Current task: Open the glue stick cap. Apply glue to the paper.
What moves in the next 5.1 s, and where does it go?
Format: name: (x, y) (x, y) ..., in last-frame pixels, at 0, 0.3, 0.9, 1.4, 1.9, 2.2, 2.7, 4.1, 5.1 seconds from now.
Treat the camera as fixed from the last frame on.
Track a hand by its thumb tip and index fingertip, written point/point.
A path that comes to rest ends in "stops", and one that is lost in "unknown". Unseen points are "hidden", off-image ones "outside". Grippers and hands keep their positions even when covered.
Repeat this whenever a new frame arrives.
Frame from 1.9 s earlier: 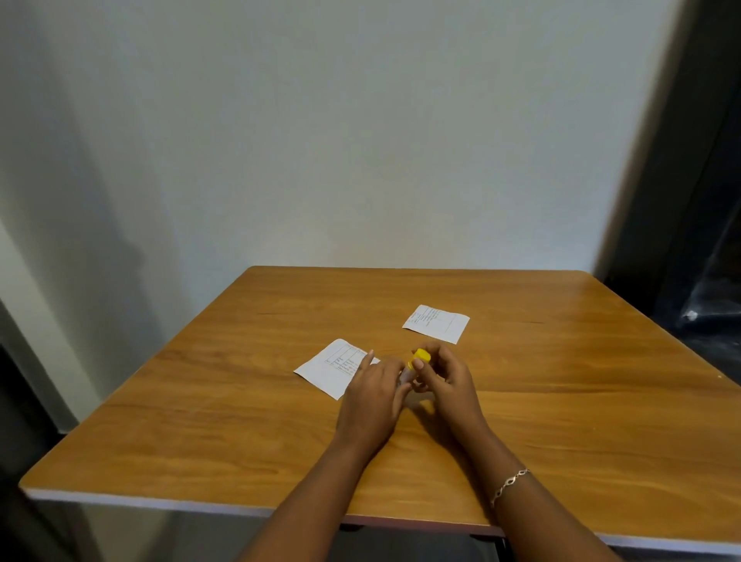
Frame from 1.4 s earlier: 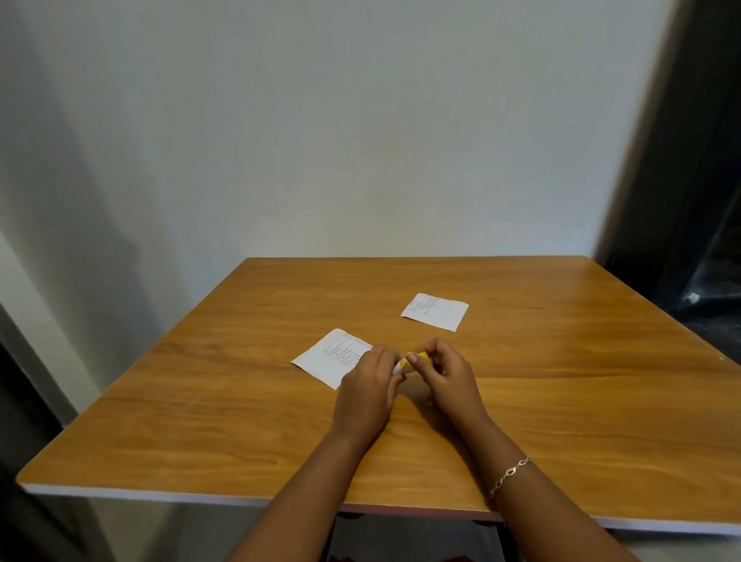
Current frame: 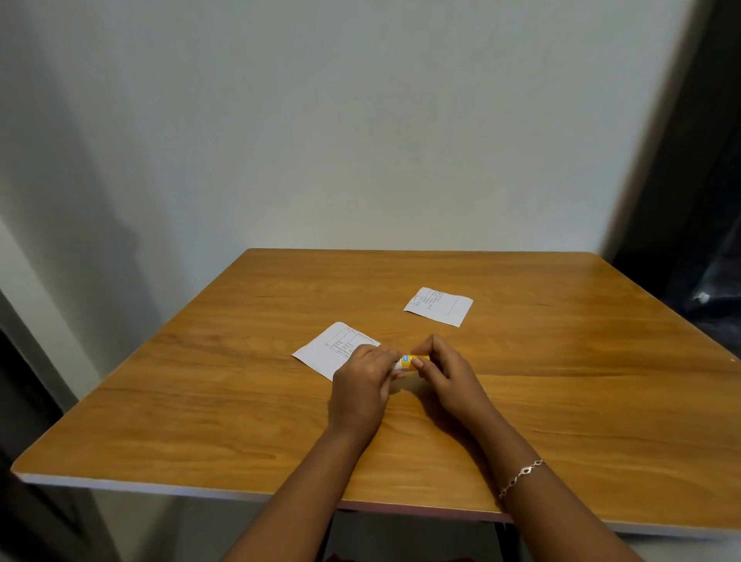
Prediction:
glue stick: (397, 364) (394, 364) (394, 365) (396, 364) (397, 365) (398, 365) (398, 364) (401, 367) (386, 353)
yellow glue stick cap: (420, 362) (414, 361) (415, 363) (421, 360) (421, 363) (421, 366) (424, 364) (428, 361) (454, 361)
left hand: (391, 374)/(403, 355) (392, 369)/(399, 356) (391, 374)/(397, 362) (393, 373)/(398, 357) (393, 375)/(399, 357) (394, 376)/(401, 361) (394, 373)/(399, 356) (399, 368)/(403, 355) (397, 357)/(388, 343)
right hand: (412, 358)/(414, 361) (411, 353)/(411, 364) (410, 357)/(414, 362) (413, 359)/(412, 352) (417, 373)/(415, 358) (418, 352)/(420, 374) (422, 346)/(413, 359) (422, 364)/(422, 364) (445, 375)/(443, 354)

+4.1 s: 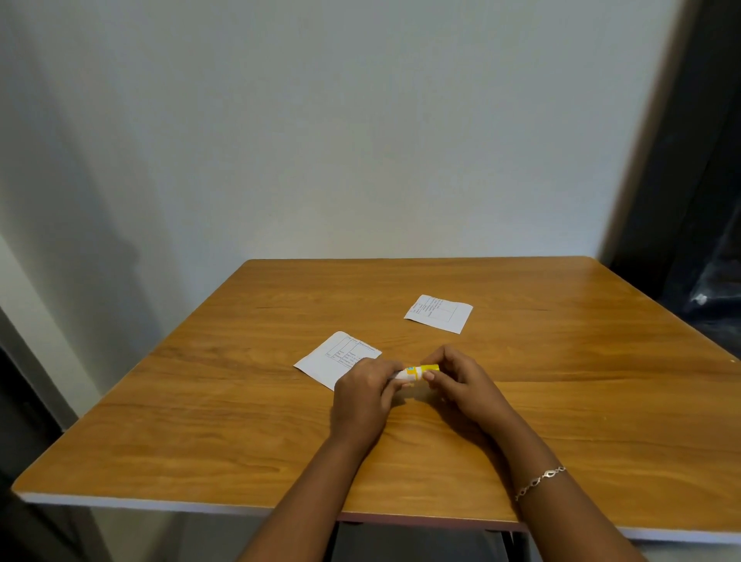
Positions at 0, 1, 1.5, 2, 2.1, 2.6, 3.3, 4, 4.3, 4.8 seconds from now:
glue stick: (403, 375) (387, 362) (375, 361) (388, 360) stops
yellow glue stick cap: (430, 370) (455, 369) stops
left hand: (400, 376)/(404, 364) (399, 366)/(389, 352) (392, 361)/(372, 362) (391, 361)/(391, 352) (391, 361)/(388, 353) (392, 363)/(388, 357) (395, 369)/(389, 366) (395, 364)/(393, 356) (395, 370)/(388, 366) (394, 367)/(393, 363)
right hand: (423, 372)/(424, 372) (447, 383)/(444, 362) (372, 397)/(386, 377) (383, 388)/(380, 384) (375, 393)/(381, 377) (378, 391)/(377, 378) (379, 395)/(392, 382) (386, 388)/(380, 382) (380, 394)/(395, 381) (375, 397)/(393, 383)

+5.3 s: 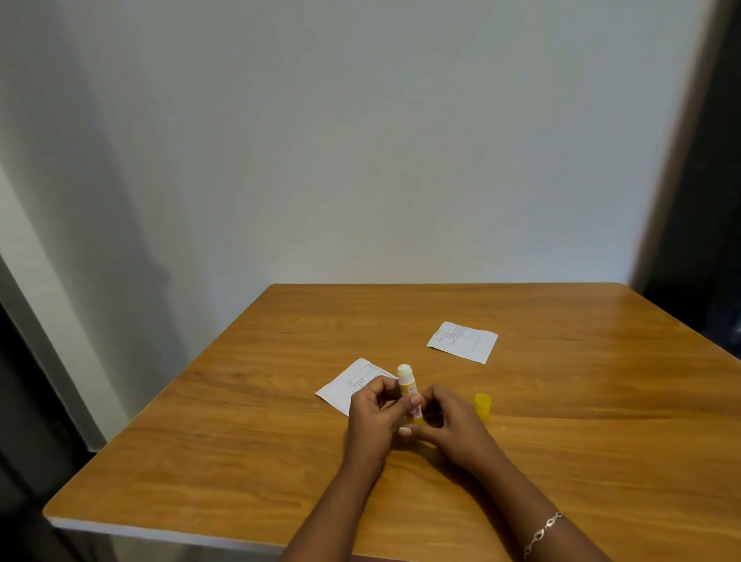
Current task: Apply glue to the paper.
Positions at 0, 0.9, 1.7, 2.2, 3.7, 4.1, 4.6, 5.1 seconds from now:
glue stick: (410, 393) (408, 390) (413, 390) (412, 387) (402, 338) (358, 363) (347, 367) (363, 367)
white paper slip with writing: (353, 385) (353, 385) (353, 385) (353, 385) (385, 410) stops
left hand: (418, 400)/(412, 397) (415, 393)/(412, 392) (420, 394)/(417, 391) (415, 391)/(419, 385) (385, 413)/(394, 398) stops
right hand: (396, 431)/(414, 412) (409, 418)/(402, 409) (409, 423)/(417, 414) (410, 420)/(416, 413) (392, 339)/(385, 335) (344, 373)/(348, 375) (334, 382)/(342, 380) (351, 380)/(359, 376)

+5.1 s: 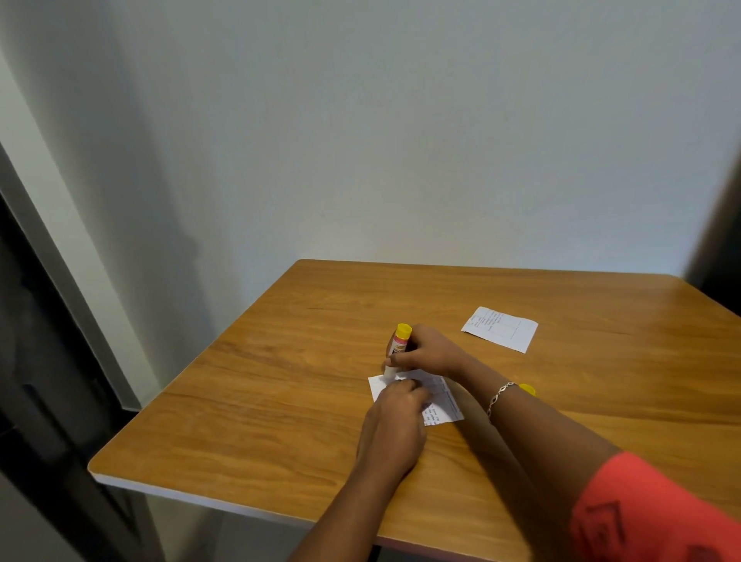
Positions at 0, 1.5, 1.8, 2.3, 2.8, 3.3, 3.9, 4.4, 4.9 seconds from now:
glue stick: (397, 349) (445, 347) (448, 357) (462, 374) (474, 361) (459, 358) (452, 372) (443, 396) (470, 390)
left hand: (420, 396)/(431, 386) (415, 395)/(430, 383) (415, 395)/(430, 388) (416, 395)/(430, 385) (419, 399)/(423, 376) (414, 398)/(421, 380) (414, 399)/(421, 380) (415, 400)/(420, 379) (421, 402)/(400, 384)
right hand: (384, 361)/(392, 358) (431, 355)/(440, 351) (436, 366)/(444, 363) (449, 384)/(455, 384) (459, 366)/(466, 365) (445, 361)/(453, 360) (436, 380)/(445, 380) (422, 408)/(430, 404) (444, 397)/(448, 403)

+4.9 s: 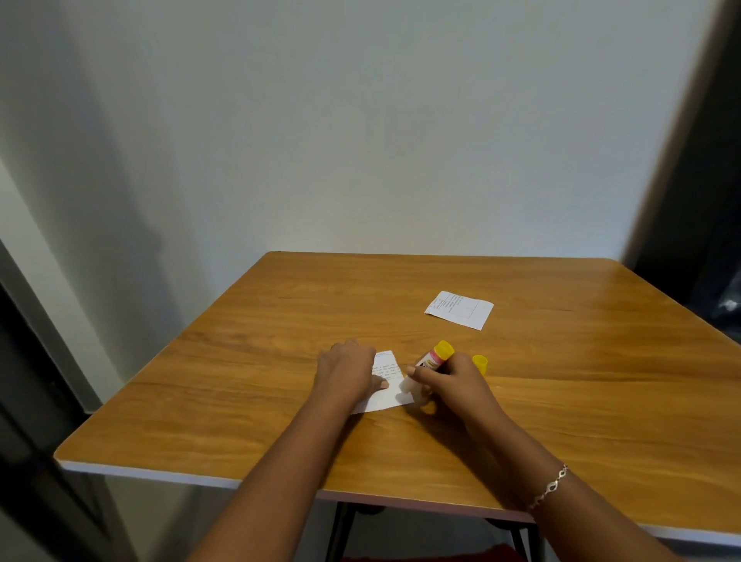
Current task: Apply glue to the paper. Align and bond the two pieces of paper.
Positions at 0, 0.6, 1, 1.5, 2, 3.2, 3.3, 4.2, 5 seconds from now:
glue stick: (430, 363) (381, 380) (383, 379) (419, 371) (441, 360) (511, 352) stops
white paper slip with writing: (383, 381) (359, 391) (361, 391) (374, 387) (378, 386) (411, 369) (411, 369) (412, 369) (402, 366)
white paper slip with writing: (460, 309) (460, 309) (460, 309) (460, 309) (460, 309) (460, 309) (460, 309) (475, 323) (447, 283)
left hand: (386, 377)/(367, 362) (357, 374)/(360, 368) (363, 377)/(360, 363) (371, 383)/(361, 365) (369, 377)/(364, 363) (397, 358)/(400, 352) (398, 357)/(401, 348) (398, 357)/(400, 348) (412, 251)/(400, 240)
right hand: (405, 369)/(409, 374) (356, 390)/(359, 384) (359, 391)/(365, 386) (398, 378)/(405, 378) (423, 363)/(423, 365) (532, 356)/(520, 326) (530, 330)/(517, 310) (502, 333)/(496, 330) (489, 262)/(488, 275)

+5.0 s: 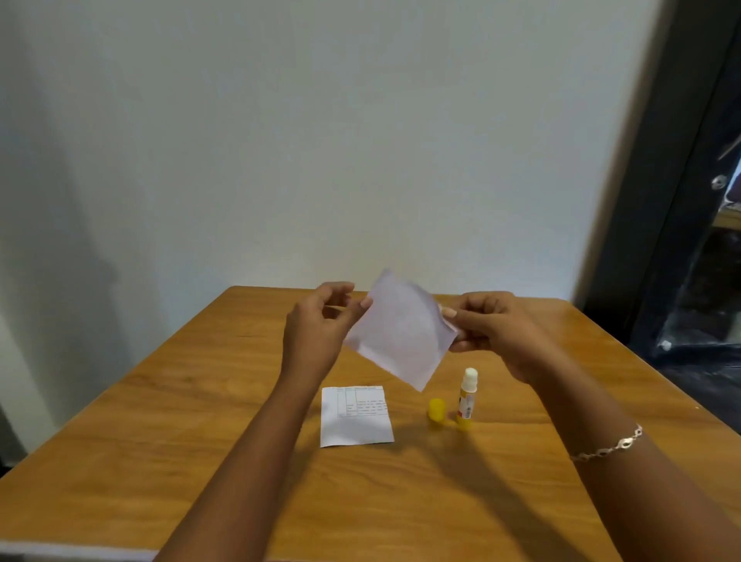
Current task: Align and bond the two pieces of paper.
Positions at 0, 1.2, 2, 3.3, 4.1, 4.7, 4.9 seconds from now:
white paper slip with writing: (355, 416) (334, 427) (366, 380) hidden hidden hidden hidden
white paper slip with writing: (402, 329) (381, 423) (364, 434) (362, 417) (367, 416) (369, 411) (367, 402)
left hand: (367, 298)/(357, 286) (355, 385)/(356, 369) (340, 388)/(352, 391) (338, 392)/(351, 387) (340, 390)/(355, 389) (357, 362)/(358, 355) (353, 357)/(354, 354)
right hand: (441, 309)/(440, 322) (422, 425)/(410, 423) (393, 406)/(390, 406) (383, 377)/(380, 380) (390, 374)/(386, 380) (389, 365)/(388, 370) (392, 365)/(389, 369)

